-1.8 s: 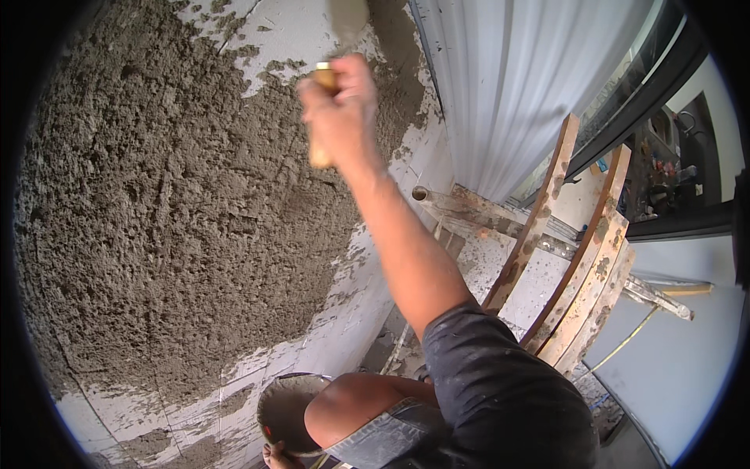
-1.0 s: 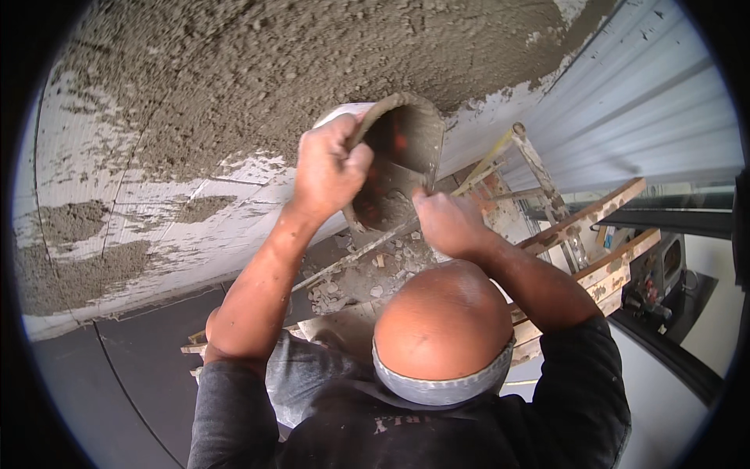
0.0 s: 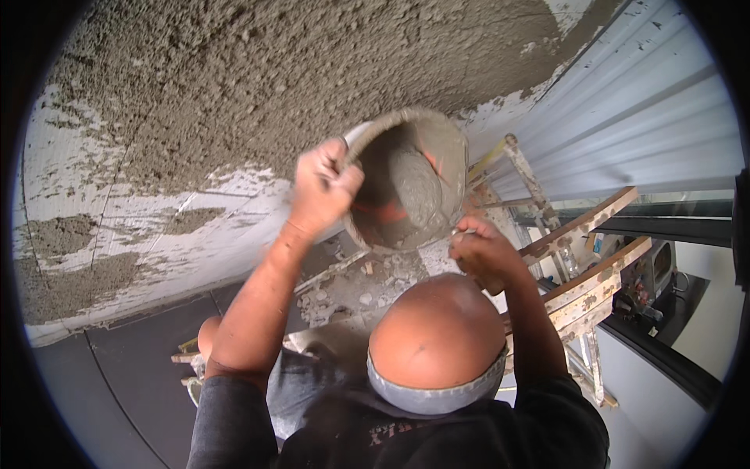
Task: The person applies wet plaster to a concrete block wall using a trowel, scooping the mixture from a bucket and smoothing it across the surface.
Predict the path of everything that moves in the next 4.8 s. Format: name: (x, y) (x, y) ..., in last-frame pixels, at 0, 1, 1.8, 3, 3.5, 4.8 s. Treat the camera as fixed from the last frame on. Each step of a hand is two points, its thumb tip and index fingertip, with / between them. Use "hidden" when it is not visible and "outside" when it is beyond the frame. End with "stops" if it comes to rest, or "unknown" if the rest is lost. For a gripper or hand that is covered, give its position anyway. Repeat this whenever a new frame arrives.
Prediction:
steel trowel with wooden handle: (434, 211) (633, 212) (435, 187) (383, 218) (386, 215) (428, 95)
mortar-coated orange bucket with white label: (404, 179) (269, 239) (321, 236) (328, 195) (357, 177) (274, 266)
left hand: (348, 160)/(329, 173) (219, 259)/(213, 254) (271, 248)/(260, 255) (312, 171)/(315, 165) (307, 171)/(292, 185) (230, 282)/(221, 287)
right hand: (460, 237)/(458, 235) (614, 193)/(618, 200) (459, 229)/(461, 219) (401, 216)/(410, 211) (419, 238)/(414, 240) (396, 132)/(420, 105)

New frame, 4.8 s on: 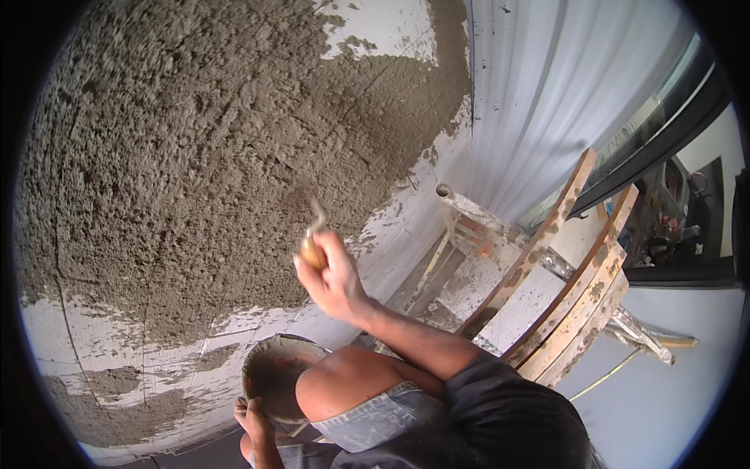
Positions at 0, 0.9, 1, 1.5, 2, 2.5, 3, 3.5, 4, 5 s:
steel trowel with wooden handle: (314, 218) (306, 311) (299, 329) (331, 338) (322, 350) (392, 305) (604, 195) (307, 119) (321, 312) (281, 348)
mortar-coated orange bucket with white label: (287, 378) (278, 331) (273, 331) (269, 340) (282, 327) (326, 294) (302, 333) (282, 376) (289, 341) (254, 350)
left hand: (256, 399)/(250, 403) (247, 338)/(242, 348) (246, 336)/(239, 348) (245, 330)/(240, 341) (256, 333)/(250, 348) (287, 302)/(279, 318) (264, 349)/(254, 359) (252, 397)/(243, 402) (257, 353)/(253, 360) (226, 357)/(221, 369)
right hand: (304, 260)/(312, 229) (329, 324)/(315, 314) (326, 331)/(314, 323) (341, 331)/(336, 325) (352, 358)/(352, 359) (419, 315)/(414, 311) (579, 237)/(589, 222) (296, 171)/(305, 153) (349, 333)/(345, 323) (306, 350)/(297, 344)

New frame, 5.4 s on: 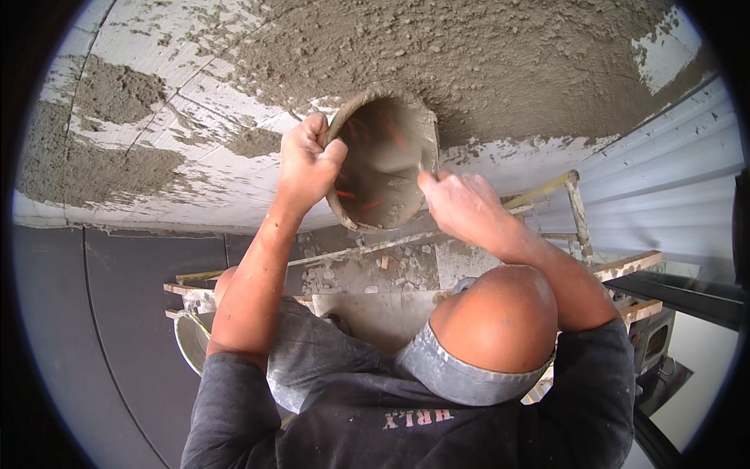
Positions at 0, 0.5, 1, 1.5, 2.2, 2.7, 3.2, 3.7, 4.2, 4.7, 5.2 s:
steel trowel with wooden handle: (410, 162) (416, 225) (439, 220) (472, 212) (565, 214) (679, 342) (501, 101) (500, 165) (329, 186) (299, 219) (356, 241)
mortar-coated orange bucket with white label: (380, 159) (387, 179) (416, 173) (440, 170) (437, 181) (322, 186) (279, 220) (145, 287) (225, 432) (338, 428) (339, 420)
left hand: (337, 142)/(319, 153) (342, 157)/(325, 171) (382, 157)/(367, 166) (397, 156)/(373, 171) (390, 163)/(374, 169) (271, 192)/(257, 192) (218, 222)/(211, 227) (114, 300)/(113, 310) (233, 449)/(235, 450) (337, 445)/(341, 446) (342, 437)/(345, 437)
right hand: (444, 197)/(436, 184) (442, 231)/(449, 230) (452, 220)/(449, 227) (493, 223)/(485, 225) (572, 259)/(566, 242) (677, 311)/(673, 322) (499, 162)/(511, 151) (514, 191)/(502, 169) (367, 188)/(350, 181) (324, 229)/(317, 222) (334, 240)/(328, 234)

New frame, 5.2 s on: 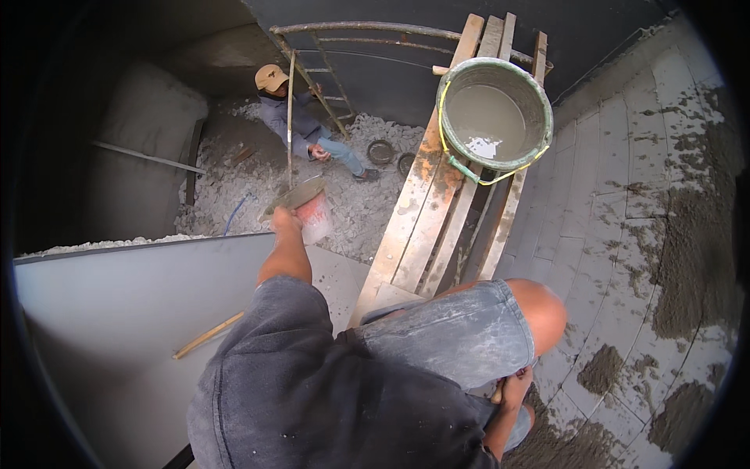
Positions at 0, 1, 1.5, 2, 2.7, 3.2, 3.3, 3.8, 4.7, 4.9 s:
steel trowel with wooden handle: (499, 389) (496, 392) (492, 395) (522, 348) (505, 361) (494, 387) (494, 388) (496, 392) (544, 351) (540, 351)
mortar-coated orange bucket with white label: (305, 209) (316, 206) (328, 199) hidden hidden hidden hidden hidden hidden hidden
orange bucket full of wet mortar: hidden hidden hidden hidden hidden (383, 195) (383, 195) (358, 211) (375, 205) (404, 206)
left hand: (282, 206)/(279, 206) (296, 201)/(291, 198) (301, 185)/(305, 191) (332, 198)/(322, 199) (337, 186)/(328, 184) (342, 188)/(336, 193) (345, 187)/(342, 193) (343, 200)/(342, 209) (352, 170)/(338, 189) (377, 186)/(361, 202)
right hand: (509, 367)/(516, 364) (506, 363)/(517, 355) (503, 363)/(513, 355) (499, 359)/(509, 359) (498, 355)/(504, 354) (508, 353)/(512, 349) (508, 354)/(512, 349) (511, 356)/(519, 347) (528, 364)/(531, 364) (525, 365)/(529, 363)

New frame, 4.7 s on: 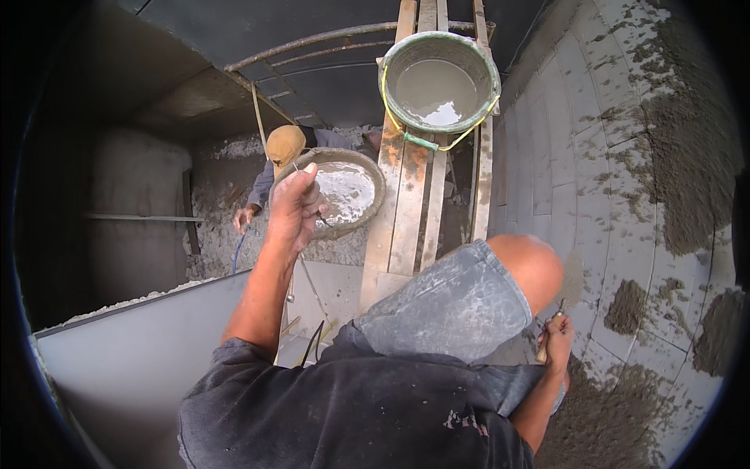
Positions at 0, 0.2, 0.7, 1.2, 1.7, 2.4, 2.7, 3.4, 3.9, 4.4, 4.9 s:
steel trowel with wooden handle: (562, 305) (558, 305) (554, 289) (551, 266) (560, 284) (560, 290) (558, 285) (554, 282) (575, 308) (517, 425) (465, 462)
orange bucket full of wet mortar: (335, 192) (362, 187) (397, 192) (397, 192) (397, 192) (397, 192) (397, 192) (397, 192) (383, 188) (474, 245) (567, 310)
left hand: (308, 168)/(301, 188) (331, 174)/(322, 193) (328, 135)/(321, 133) (432, 89)/(433, 98) (427, 157)/(425, 172) (448, 98)/(445, 110) (433, 143)/(429, 151) (423, 154)/(420, 167) (330, 175)/(327, 165) (450, 137)/(429, 132) (625, 280)/(610, 285)
right hand: (549, 322)/(552, 321) (546, 323)/(549, 321) (539, 318)/(541, 317) (541, 300)/(542, 298) (549, 309)/(548, 306) (547, 312)/(547, 308) (546, 308)/(546, 304) (544, 304)/(544, 301) (561, 346)/(566, 339) (492, 440)/(495, 438) (449, 458)/(453, 456)

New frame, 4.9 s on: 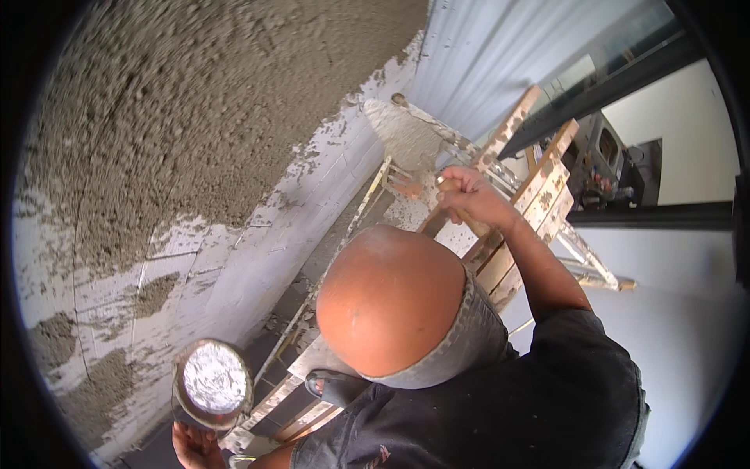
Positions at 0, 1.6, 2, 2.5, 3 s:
steel trowel with wooden handle: (424, 162) (539, 310) (563, 300) (570, 271) (586, 293)
orange bucket full of wet mortar: (213, 382) (542, 255) stops
left hand: (171, 428)/(184, 432) (512, 236)/(501, 225) (249, 202)/(235, 167) unknown
right hand: (440, 198)/(435, 189) (535, 337)/(524, 350) (557, 319)/(559, 325) (562, 301)/(566, 290) (575, 313)/(586, 307)

